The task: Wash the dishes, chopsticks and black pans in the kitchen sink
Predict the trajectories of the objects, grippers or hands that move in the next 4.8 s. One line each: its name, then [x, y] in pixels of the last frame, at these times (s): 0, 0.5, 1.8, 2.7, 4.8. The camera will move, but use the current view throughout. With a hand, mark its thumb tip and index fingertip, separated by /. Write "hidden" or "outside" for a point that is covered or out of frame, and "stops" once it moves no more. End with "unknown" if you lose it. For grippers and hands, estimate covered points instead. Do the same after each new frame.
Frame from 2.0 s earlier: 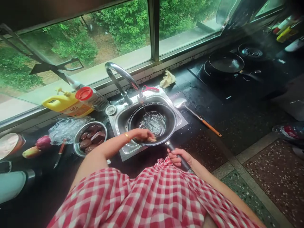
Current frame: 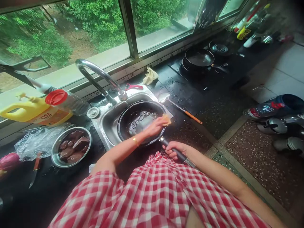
large black wok with long handle: [143, 122] [141, 126] [143, 123] [150, 111] [211, 115]
yellow-brown scrubbing sponge: [166, 119] [124, 119] [117, 120] [135, 110] [129, 126]
left hand: [161, 126]/[167, 124] [135, 120]/[138, 119] [132, 125]/[134, 125] [133, 116]/[136, 110] [166, 119]/[167, 114]
right hand: [167, 150]/[165, 148] [167, 153]/[164, 150] [167, 152]/[164, 149] [160, 145]/[161, 140] [230, 154]/[222, 148]

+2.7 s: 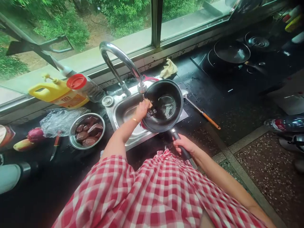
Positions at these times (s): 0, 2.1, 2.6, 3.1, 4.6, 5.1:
large black wok with long handle: [162, 106] [262, 124] outside outside [280, 27] [280, 27]
small black frying pan: [232, 52] [232, 52] [232, 52] [232, 52] [232, 52] [241, 49]
yellow-brown scrubbing sponge: [149, 103] [137, 121] stops
metal spatula with wooden handle: [199, 110] [199, 110] [221, 90] [249, 65] [290, 34] [290, 34]
left hand: [146, 110]/[149, 104] [181, 117]/[182, 112] unknown
right hand: [174, 144]/[174, 139] [255, 170]/[244, 161] outside outside [271, 62]/[261, 68] [262, 69]/[258, 70]

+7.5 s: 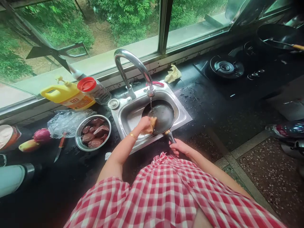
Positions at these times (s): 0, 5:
small black frying pan: [159, 117] [164, 107]
yellow-brown scrubbing sponge: [152, 125] [146, 110]
left hand: [148, 121]/[149, 122] [144, 112]/[149, 109]
right hand: [170, 147]/[170, 143] [182, 135]/[181, 132]

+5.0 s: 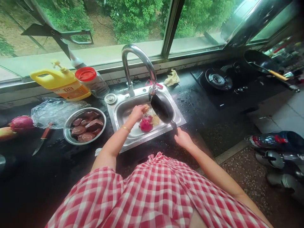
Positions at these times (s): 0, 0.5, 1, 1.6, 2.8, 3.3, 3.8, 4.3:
small black frying pan: [162, 108] [152, 118] [152, 118] [156, 110] [155, 108] [153, 111] [149, 112] [145, 113]
yellow-brown scrubbing sponge: [145, 108] [159, 103] [132, 109] hidden [133, 129] stops
left hand: [142, 111]/[146, 109] [158, 110]/[160, 104] [144, 109]/[146, 110] unknown
right hand: [176, 136]/[175, 133] [165, 149]/[166, 144] [166, 152]/[166, 146] [175, 136]/[174, 134] [168, 131]/[168, 128] [153, 132]/[152, 129] [165, 125]/[163, 124] [161, 117]/[159, 116]

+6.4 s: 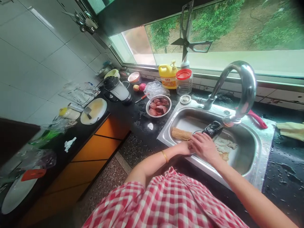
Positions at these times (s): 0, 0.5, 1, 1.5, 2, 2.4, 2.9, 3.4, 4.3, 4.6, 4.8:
small black frying pan: [211, 131] [206, 135] [209, 136] [219, 141] [219, 136] [225, 143] [208, 139] [206, 136] [207, 136] [203, 135] [201, 135]
small knife with reddish-brown handle: [141, 99] [139, 98] [155, 106] [194, 130] [186, 131] [197, 136] [234, 173] [210, 142] [216, 143] [225, 136] [220, 131]
left hand: [196, 151]/[196, 148] [143, 98]/[144, 97] [153, 109]/[154, 109] [191, 116]/[198, 111] unknown
right hand: [193, 143]/[190, 138] [190, 142]/[190, 139] [187, 136]/[195, 128] [194, 139]/[195, 138] [193, 138]/[191, 137] [202, 145]/[200, 140] [227, 177]/[228, 171] [210, 147]/[210, 144] [220, 145]/[220, 146] [219, 140]/[219, 142] [217, 136]/[217, 138]

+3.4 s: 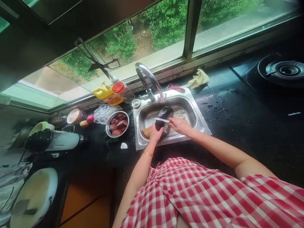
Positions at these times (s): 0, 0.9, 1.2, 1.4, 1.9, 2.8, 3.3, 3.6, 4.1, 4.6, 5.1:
small knife with reddish-brown handle: [166, 121] [170, 117] [170, 108] [166, 106] [169, 101] [166, 102] [166, 104] [166, 103] [167, 104] [164, 109] [167, 101]
left hand: [163, 128]/[159, 126] [165, 128]/[161, 126] [162, 127]/[158, 125] [162, 127]/[158, 125] [163, 128]/[158, 124] [162, 126]/[158, 125] [164, 124]/[160, 124] [164, 124]/[161, 124] [164, 125]/[160, 124] [163, 121]/[159, 121] [164, 120]/[160, 121]
right hand: [169, 124]/[169, 122] [173, 118]/[175, 118] [170, 115]/[173, 117] [168, 114]/[170, 115] [169, 112]/[171, 113] [167, 111]/[169, 112] [166, 112]/[169, 113] [167, 113]/[170, 113] [168, 112]/[171, 112] [167, 115]/[169, 115] [168, 111]/[170, 112]

